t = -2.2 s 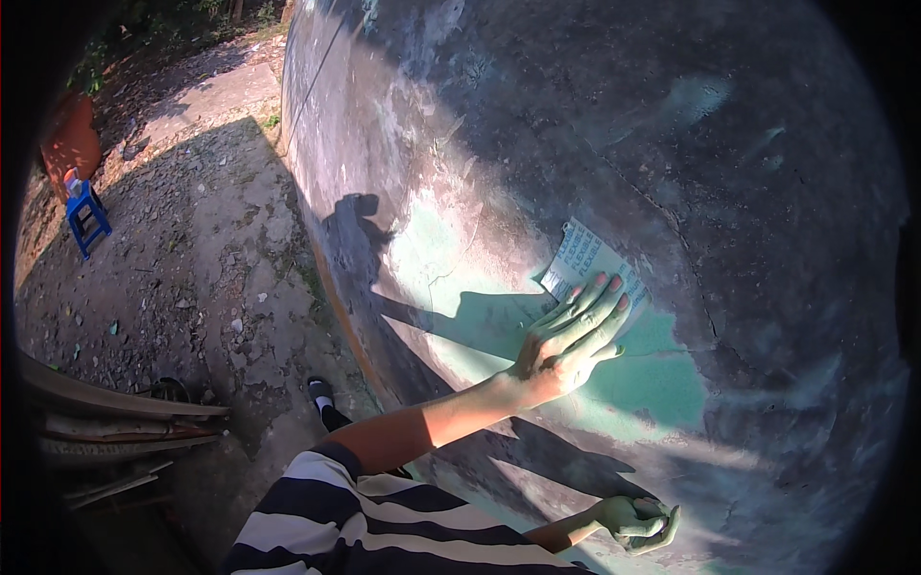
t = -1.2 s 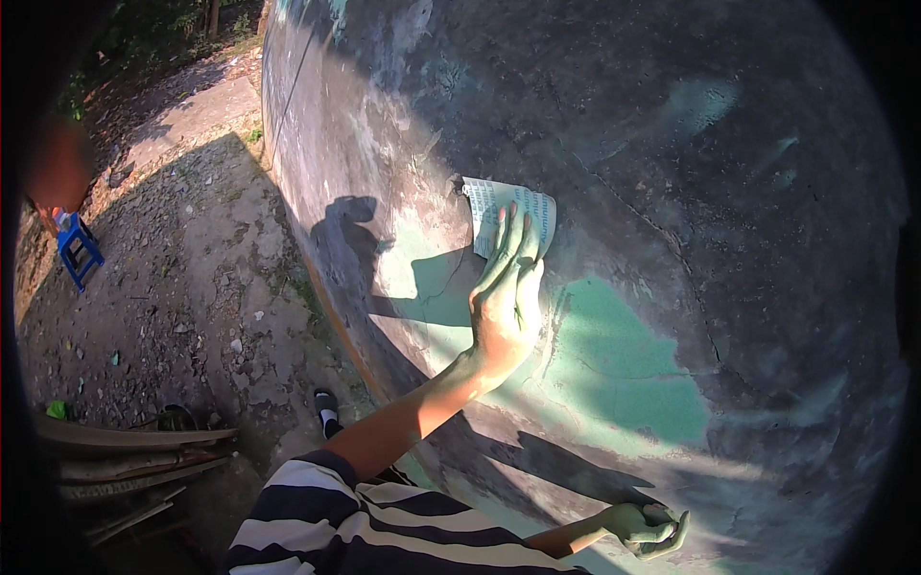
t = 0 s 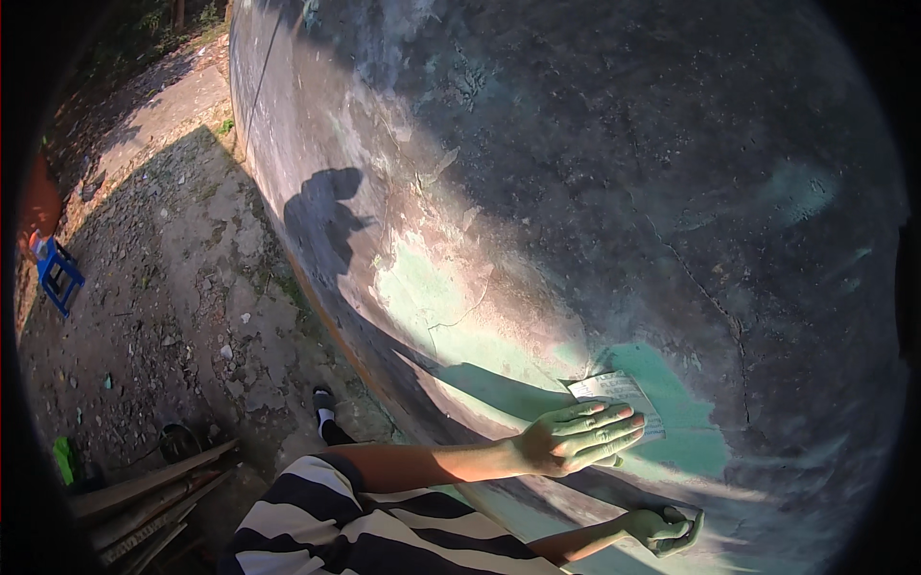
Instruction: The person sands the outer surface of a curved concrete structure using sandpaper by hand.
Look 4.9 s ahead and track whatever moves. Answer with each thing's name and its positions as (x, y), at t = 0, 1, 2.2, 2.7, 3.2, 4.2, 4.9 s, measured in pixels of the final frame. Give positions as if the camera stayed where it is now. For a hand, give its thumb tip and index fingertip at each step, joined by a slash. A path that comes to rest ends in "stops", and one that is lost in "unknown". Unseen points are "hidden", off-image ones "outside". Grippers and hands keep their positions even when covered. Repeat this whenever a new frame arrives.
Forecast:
sheet of sandpaper with blue-printed backing: (616, 407) (413, 121) (348, 58) (357, 66) (363, 61) (343, 13) outside
left hand: (615, 458)/(635, 434) (421, 169)/(421, 129) (354, 86)/(353, 58) (359, 100)/(360, 69) (361, 94)/(365, 66) (344, 39)/(348, 13) (340, 17)/outside
right hand: (694, 523)/(708, 511) (603, 442)/(622, 430) (504, 347)/(524, 326) (339, 135)/(356, 110) (341, 100)/(360, 88) (352, 76)/(369, 76) (354, 81)/(369, 86)

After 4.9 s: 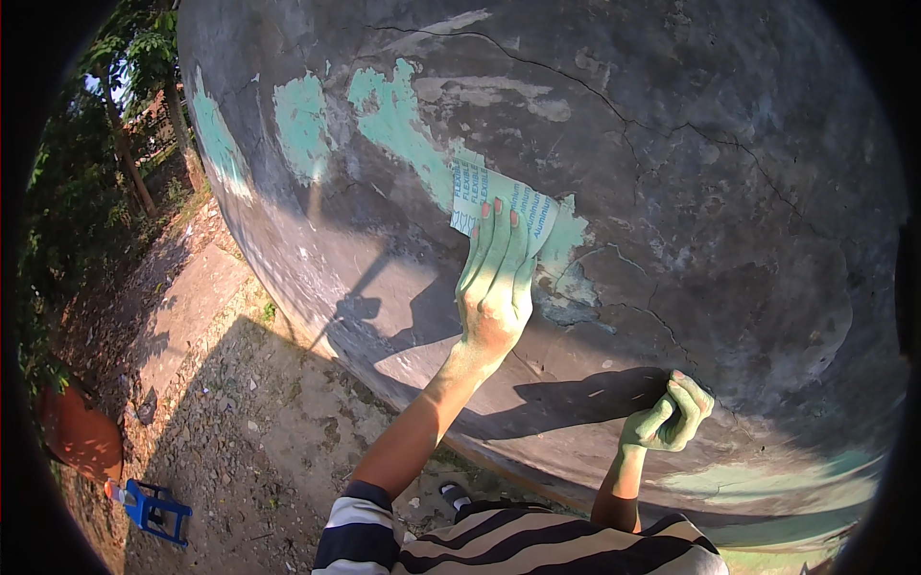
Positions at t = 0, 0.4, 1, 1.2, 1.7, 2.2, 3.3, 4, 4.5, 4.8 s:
sheet of sandpaper with blue-printed backing: (502, 208) (579, 287) (547, 253) (546, 268) (558, 246) (540, 258) (553, 263) (550, 196) (551, 189) (556, 239)
left hand: (533, 262)/(524, 219) (589, 339)/(596, 300) (560, 309)/(566, 269) (556, 319)/(563, 285) (567, 305)/(576, 264) (550, 309)/(555, 269) (563, 308)/(564, 272) (570, 252)/(571, 209) (569, 245)/(570, 204) (559, 287)/(569, 252)
right hand: (669, 393)/(671, 382) (676, 398)/(674, 388) (672, 407)/(671, 396) (674, 407)/(674, 396) (660, 380)/(657, 366) (649, 346)/(653, 329) (617, 310)/(617, 289) (630, 309)/(630, 290) (627, 313)/(627, 300) (633, 310)/(635, 294)

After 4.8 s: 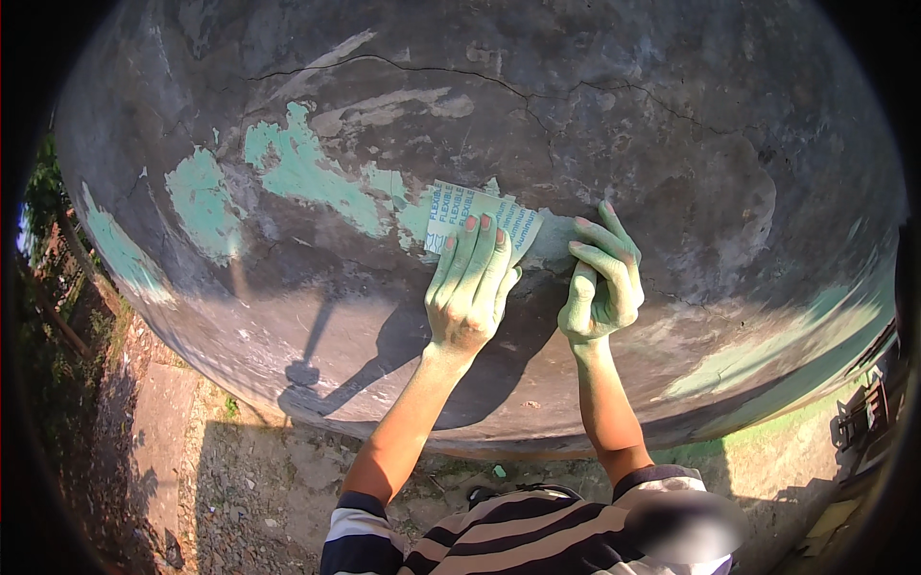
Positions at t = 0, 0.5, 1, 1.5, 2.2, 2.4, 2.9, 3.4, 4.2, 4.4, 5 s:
sheet of sandpaper with blue-printed backing: (482, 224) (465, 265) (478, 263) (475, 225) (369, 179) (461, 211) (422, 179) (439, 197) (414, 193) (511, 247) (462, 243)
left hand: (502, 267)/(499, 231) (490, 299)/(480, 268) (495, 302)/(496, 267) (504, 272)/(494, 234) (440, 219)/(407, 184) (484, 251)/(470, 214) (474, 216)/(439, 182) (490, 237)/(461, 201) (463, 231)/(431, 198) (539, 293)/(528, 254) (498, 295)/(477, 249)
right hand: (580, 258)/(575, 244) (572, 258)/(566, 247) (577, 251)/(573, 241) (561, 244)/(558, 227) (577, 240)/(565, 223) (576, 243)/(568, 225) (584, 245)/(570, 230) (592, 251)/(576, 237) (600, 263)/(592, 246) (588, 309)/(585, 294) (550, 355)/(543, 340)

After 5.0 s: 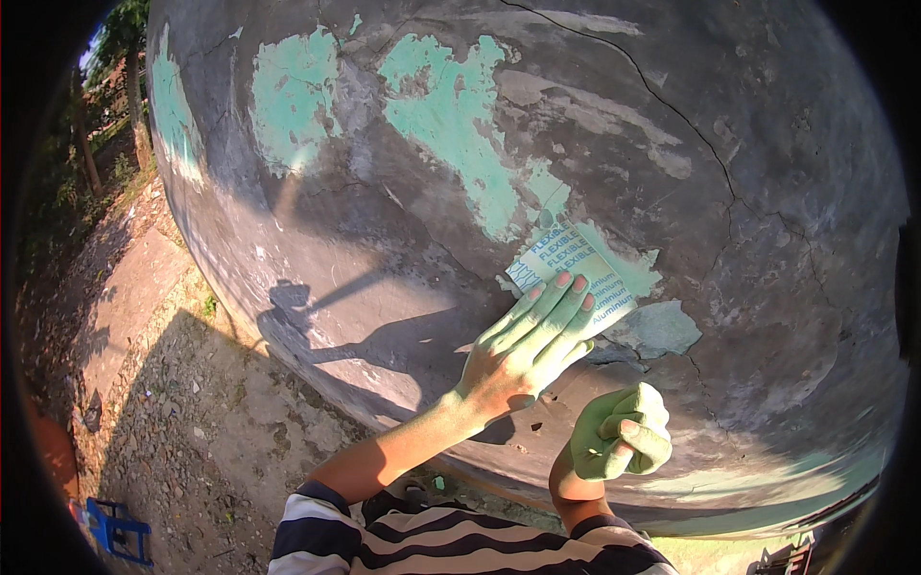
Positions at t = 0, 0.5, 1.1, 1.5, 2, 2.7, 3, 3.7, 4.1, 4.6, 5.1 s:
sheet of sandpaper with blue-printed backing: (571, 280) (576, 275) (597, 280) (565, 267) (571, 275) (608, 284) (663, 333) (693, 232) (595, 270) (632, 278) (665, 247)
left hand: (578, 348)/(587, 295) (568, 334)/(588, 297) (559, 330)/(590, 308) (503, 300)/(531, 276) (422, 193)/(419, 136) (440, 208)/(442, 147) (453, 218)/(453, 157) (456, 226)/(465, 171) (453, 228)/(467, 181) (351, 90)/(375, 69) (346, 67)/(361, 28)
right hand: (625, 440)/(627, 425) (612, 405)/(614, 390) (602, 338)/(617, 323) (504, 302)/(556, 255) (528, 300)/(582, 265) (575, 301)/(607, 266) (631, 339)/(678, 314) (671, 232)/(706, 206) (576, 296)/(598, 250) (602, 301)/(643, 263) (605, 244)/(671, 227)

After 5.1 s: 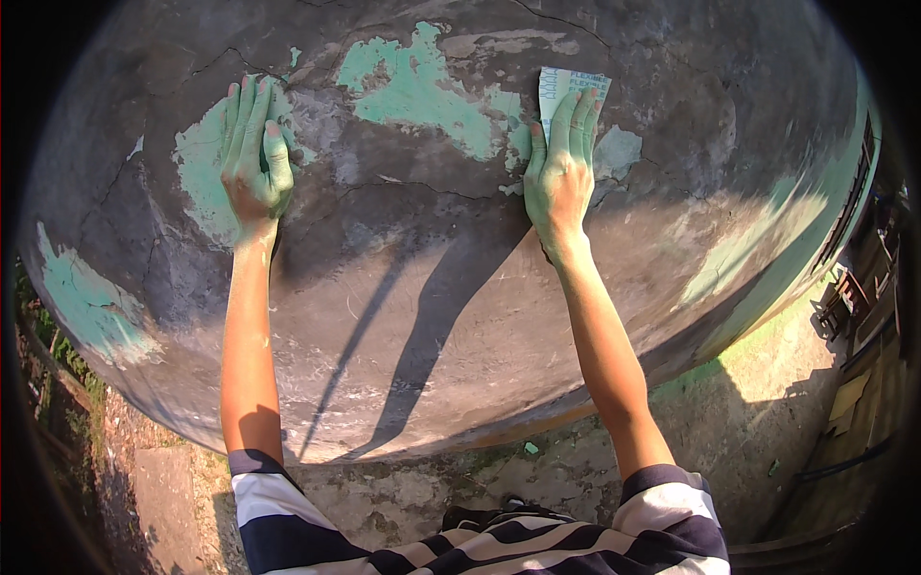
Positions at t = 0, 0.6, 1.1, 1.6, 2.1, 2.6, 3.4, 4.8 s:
sheet of sandpaper with blue-printed backing: (573, 109) (551, 139) (603, 143) (580, 147) (588, 123) (574, 169) (571, 155) (553, 104)
left hand: (268, 119)/(265, 81) (277, 146)/(273, 104) (290, 142)/(285, 99) (290, 144)/(284, 101) unknown
right hand: (535, 134)/(567, 96) (518, 154)/(556, 120) (571, 155)/(605, 134) (564, 167)/(579, 143) (545, 132)/(582, 90) (556, 173)/(573, 140) (545, 145)/(573, 121) (507, 103)/(538, 67)

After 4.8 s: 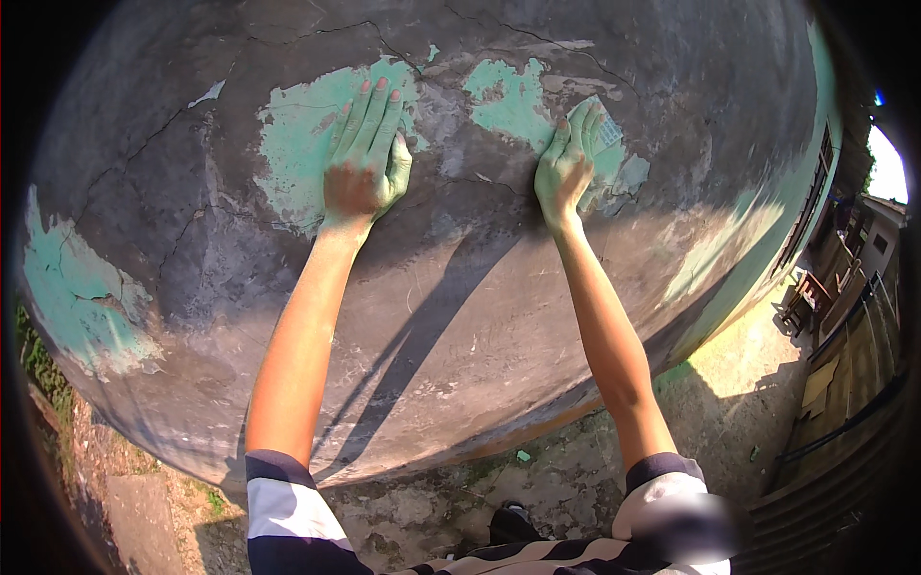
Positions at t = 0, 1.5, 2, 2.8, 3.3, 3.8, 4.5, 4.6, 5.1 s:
sheet of sandpaper with blue-printed backing: (591, 132) (494, 137) (501, 56) (505, 98) (516, 113) (532, 117) (567, 138) (535, 86) (508, 54)
left hand: (393, 133)/(400, 89) (384, 136)/(388, 92) (395, 138)/(396, 95) (391, 144)/(388, 99) (389, 150)/(387, 108) (389, 150)/(390, 107) (403, 157)/(395, 109) (397, 162)/(389, 113) unknown
right hand: (557, 128)/(581, 102) (460, 155)/(467, 118) (456, 83)/(471, 42) (471, 113)/(490, 75) (493, 125)/(512, 93) (501, 130)/(514, 100) (536, 146)/(546, 115) (506, 112)/(514, 77) (468, 86)/(478, 44)

